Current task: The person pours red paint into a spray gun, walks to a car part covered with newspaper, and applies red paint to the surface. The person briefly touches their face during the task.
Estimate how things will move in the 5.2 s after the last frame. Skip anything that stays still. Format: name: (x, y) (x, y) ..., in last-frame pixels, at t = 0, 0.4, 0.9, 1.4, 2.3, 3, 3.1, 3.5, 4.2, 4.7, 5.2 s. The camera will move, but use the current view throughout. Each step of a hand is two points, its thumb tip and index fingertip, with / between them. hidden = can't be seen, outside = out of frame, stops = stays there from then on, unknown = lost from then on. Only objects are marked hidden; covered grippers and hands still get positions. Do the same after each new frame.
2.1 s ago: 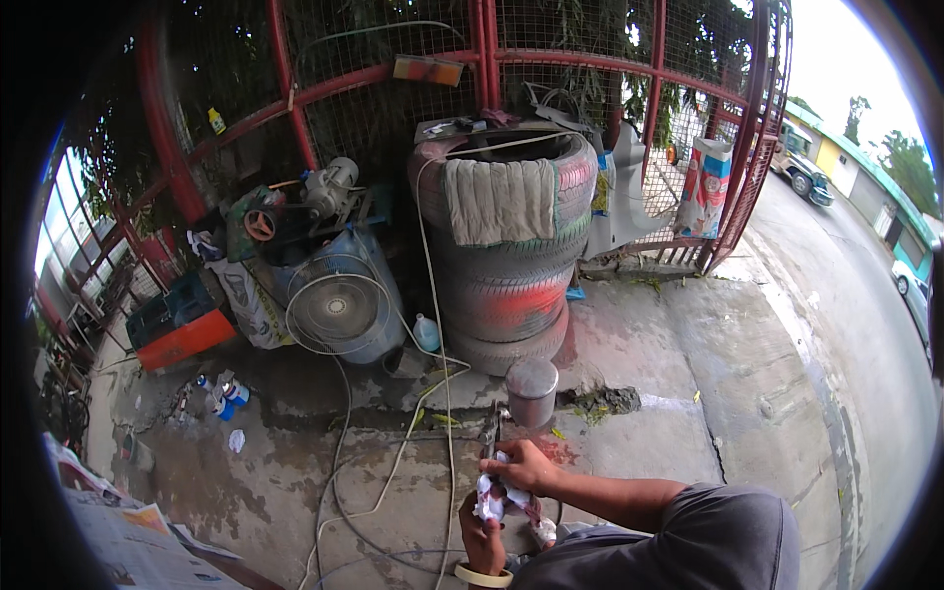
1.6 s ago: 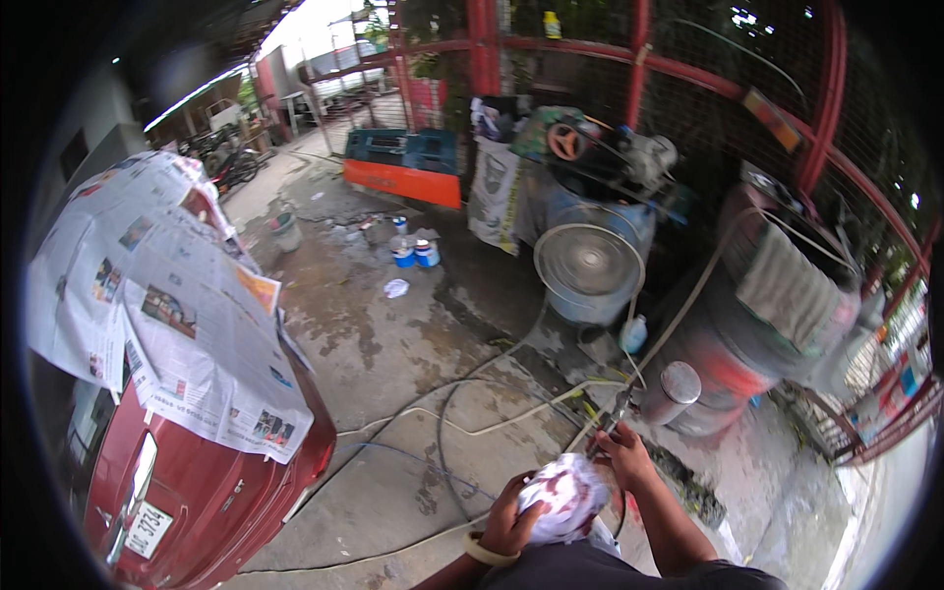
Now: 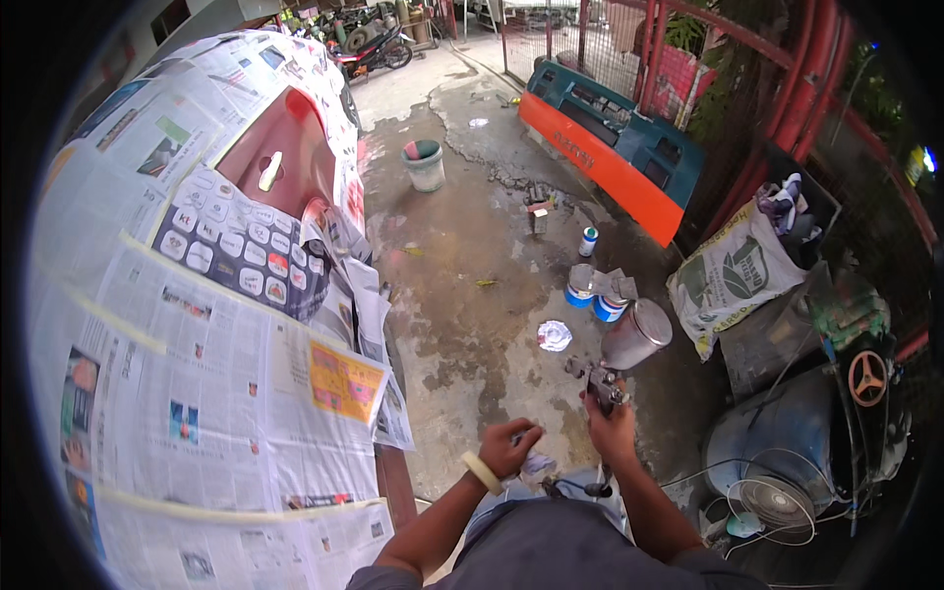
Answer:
metal spray gun with paint cup: (619, 361) (506, 244) (411, 196) (363, 213) (349, 220) (342, 229) (342, 229) (343, 231) (343, 229) (341, 228) (330, 233)
paint-stained white rag: (534, 468) (509, 336) (462, 259) (422, 247) (413, 255) hidden hidden hidden hidden hidden hidden
long dark air hose: (568, 484) (509, 454) (437, 411) (371, 364) (373, 314) (377, 312) (377, 311) (376, 311) (374, 301) (369, 286) (357, 287)
left hand: (527, 442)/(529, 439) (507, 316)/(507, 311) (448, 243)/(446, 243) (404, 240)/(400, 242) (392, 252)/(390, 256) (397, 266)/(394, 271) (398, 266)/(396, 270) (396, 267)/(395, 269) (396, 259)/(399, 260) (392, 249)/(393, 249) (390, 253)/(388, 250)
right hand: (591, 403)/(596, 387) (492, 274)/(494, 263) (410, 214)/(413, 218) (367, 225)/(369, 229) (351, 230)/(350, 231) (354, 237)/(347, 237) (354, 237)/(347, 237) (355, 240)/(346, 240) (356, 238)/(347, 236) (356, 236)/(346, 236) (349, 237)/(337, 241)

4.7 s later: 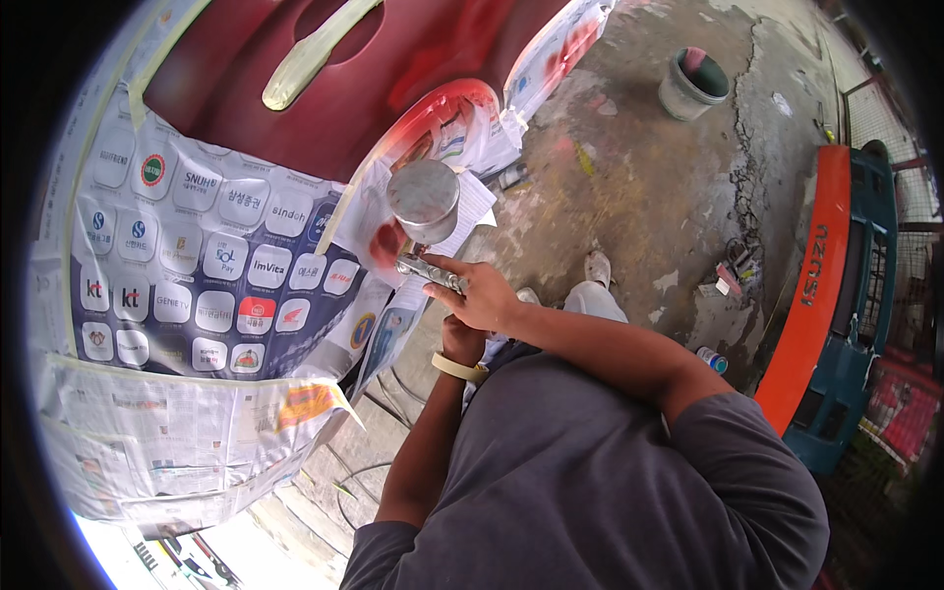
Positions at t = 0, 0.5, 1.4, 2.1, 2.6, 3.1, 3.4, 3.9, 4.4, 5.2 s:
metal spray gun with paint cup: (423, 236) (379, 268) (519, 189) (605, 94) (614, 62) (667, 9) (609, 46) (631, 1) (618, 9) outside
paint-stained white rag: hidden hidden (545, 321) (606, 239) (503, 426) (508, 319) (508, 343) (509, 344) (503, 350) (491, 361)
long dark air hose: (354, 472) (335, 476) (353, 463) (429, 397) (564, 227) (507, 254) (506, 267) (527, 242) (572, 143) (557, 139)
left hand: (484, 305)/(486, 304) (464, 336)/(467, 328) (543, 297)/(546, 281) (608, 215)/(603, 200) (508, 379)/(503, 384) (512, 277)/(500, 274) (511, 312)/(500, 309) (514, 303)/(503, 300) (509, 314)/(499, 310) (497, 316)/(487, 312)
right hand: (427, 292)/(421, 257) (391, 330)/(383, 292) (510, 246)/(511, 219) (607, 133)/(593, 129) (614, 92)/(602, 86) (643, 26)/(643, 20) (614, 77)/(603, 70) (623, 27)/(618, 22) (611, 37)/(604, 26) outside

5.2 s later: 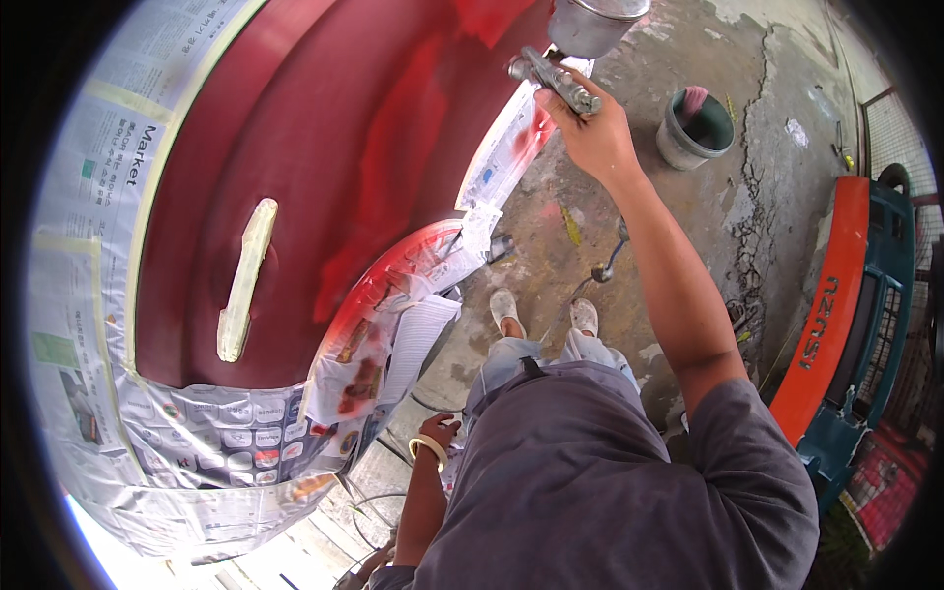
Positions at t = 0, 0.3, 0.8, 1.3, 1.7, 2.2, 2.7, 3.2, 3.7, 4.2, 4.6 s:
metal spray gun with paint cup: (568, 52) (536, 70) (471, 211) (544, 312) (542, 328) (527, 335) (508, 344) (491, 404) (489, 415) (493, 416) (494, 424)
paint-stained white rag: (453, 460) (449, 451) (465, 414) (514, 324) (522, 329) (481, 393) hidden hidden hidden hidden hidden
long dark air hose: (428, 406) (432, 399) (375, 504) (422, 436) (414, 462) (416, 480) (373, 445) (431, 458) (503, 468) (503, 480) (504, 484)
left hand: (458, 424)/(453, 416) (457, 421)/(450, 414) (466, 378)/(461, 373) (492, 312)/(498, 309) (517, 345)/(514, 323) (508, 356)/(495, 336) (485, 337)/(482, 330) (474, 381)/(474, 377) (482, 388)/(480, 382) (490, 389)/(485, 381) (486, 397)/(487, 390)
right hand: (532, 100)/(544, 77) (500, 121)/(510, 90) (476, 278)/(474, 243) (550, 367)/(536, 330) (543, 388)/(532, 352) (523, 390)/(513, 361) (488, 387)/(489, 360) (456, 434)/(468, 415) (452, 446)/(466, 429) (450, 453)/(467, 432) (453, 457)/(470, 439)

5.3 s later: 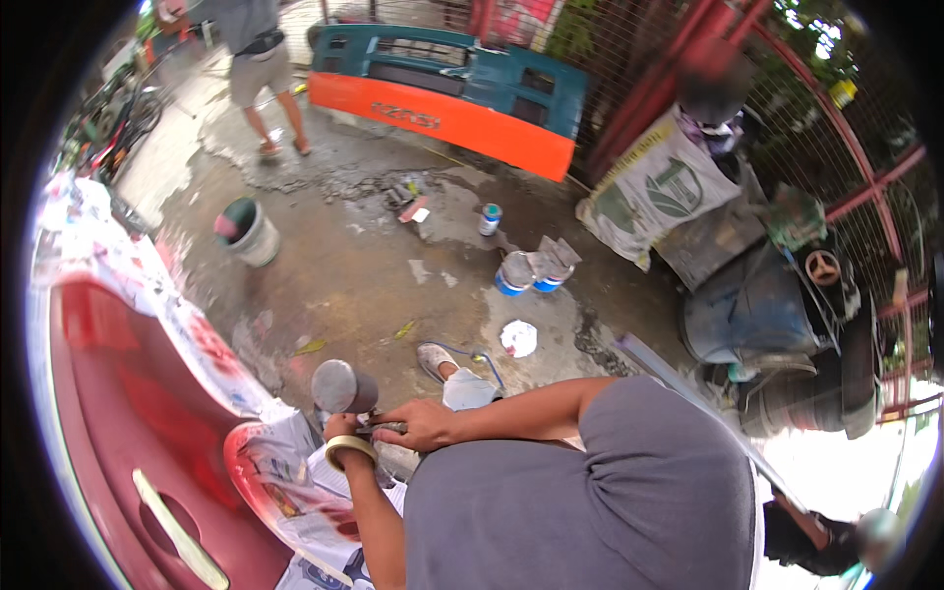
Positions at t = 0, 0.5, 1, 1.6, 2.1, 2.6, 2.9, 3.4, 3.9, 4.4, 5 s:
metal spray gun with paint cup: (351, 406) (360, 391) (351, 397) (354, 399) (357, 401) (366, 399) (355, 393) (345, 388) (339, 393) (333, 389) (327, 390)
long dark air hose: (475, 354) (471, 373) (428, 372) (445, 383) (423, 377) (402, 370) (395, 351) (385, 321) (375, 312) stops
left hand: (354, 412)/(356, 419) (352, 394)/(353, 400) (345, 403)/(349, 410) (345, 402)/(350, 412) (347, 409)/(352, 418) (354, 411)/(361, 422) (347, 407)/(354, 415) (345, 407)/(353, 415) (342, 412)/(350, 417) (340, 410)/(347, 416) (330, 408)/(340, 415)
right hand: (382, 438)/(378, 424) (380, 431)/(379, 417) (371, 437)/(371, 421) (368, 441)/(367, 426) (376, 441)/(372, 427) (387, 435)/(377, 424) (377, 423)/(370, 411) (370, 403)/(362, 397) (368, 399)/(361, 394) (360, 397)/(351, 393) (357, 398)/(349, 394)

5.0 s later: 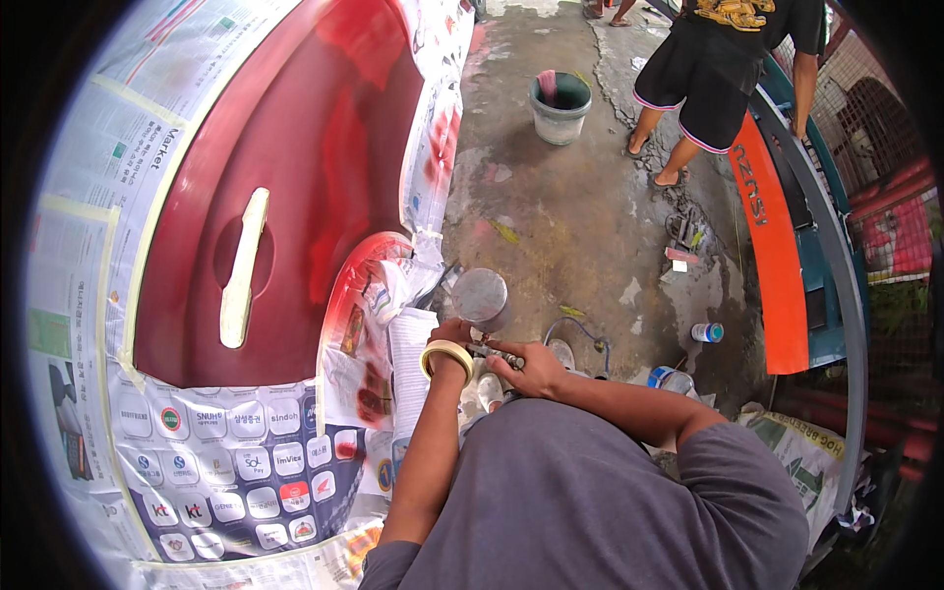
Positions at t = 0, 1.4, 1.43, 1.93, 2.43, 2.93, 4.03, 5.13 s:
metal spray gun with paint cup: (481, 316) (489, 316) (489, 316) (532, 296) (484, 274) (446, 239) (422, 158) (448, 39)
paint-stained white rag: hidden hidden hidden (470, 279) (438, 392) (478, 411) (492, 318) hidden
long dark air hose: (577, 323) (574, 322) (573, 321) (430, 523) (420, 575) (393, 479) (430, 307) (502, 151)
left hand: (465, 322)/(464, 331) (470, 321)/(468, 332) (473, 320)/(469, 332) (451, 292)/(460, 280) (391, 383)/(398, 381) (472, 370)/(463, 369) (461, 313)/(456, 313) (485, 362)/(483, 366)
right hand: (493, 363)/(491, 346) (500, 361)/(496, 342) (500, 362)/(497, 342) (532, 349)/(523, 322) (492, 326)/(483, 305) (443, 288)/(440, 275) (433, 186)/(428, 181) (439, 58)/(441, 58)

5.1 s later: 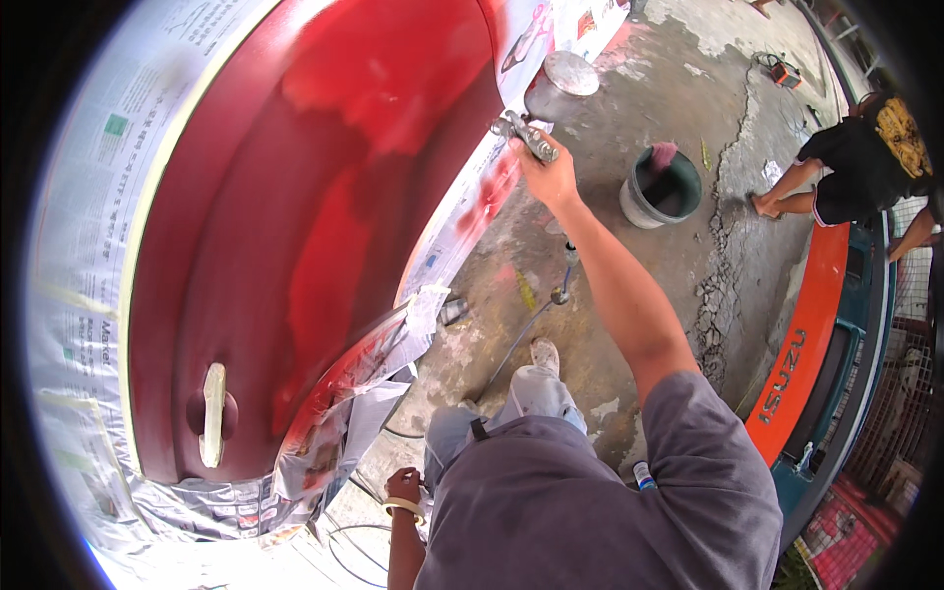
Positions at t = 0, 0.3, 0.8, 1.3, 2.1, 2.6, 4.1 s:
metal spray gun with paint cup: (543, 109) (561, 76) (541, 98) (472, 202) (387, 358) (474, 182) (439, 205)
paint-stained white rag: hidden hidden hidden hidden (419, 522) (426, 509) (434, 496)
long dark air hose: (510, 351) (517, 334) (484, 364) (445, 415) (407, 479) (447, 417) (426, 423)
left hand: (416, 472)/(414, 470) (421, 482)/(418, 479) (416, 474)/(413, 469) (414, 489)/(413, 484) (411, 496)/(411, 493) (416, 479)/(415, 476) (423, 466)/(423, 463)
right hand: (511, 143)/(518, 134) (528, 100)/(536, 97) (510, 130)/(518, 114) (449, 257)/(457, 224) (384, 408)/(385, 381) (454, 234)/(460, 221) (425, 267)/(430, 230)

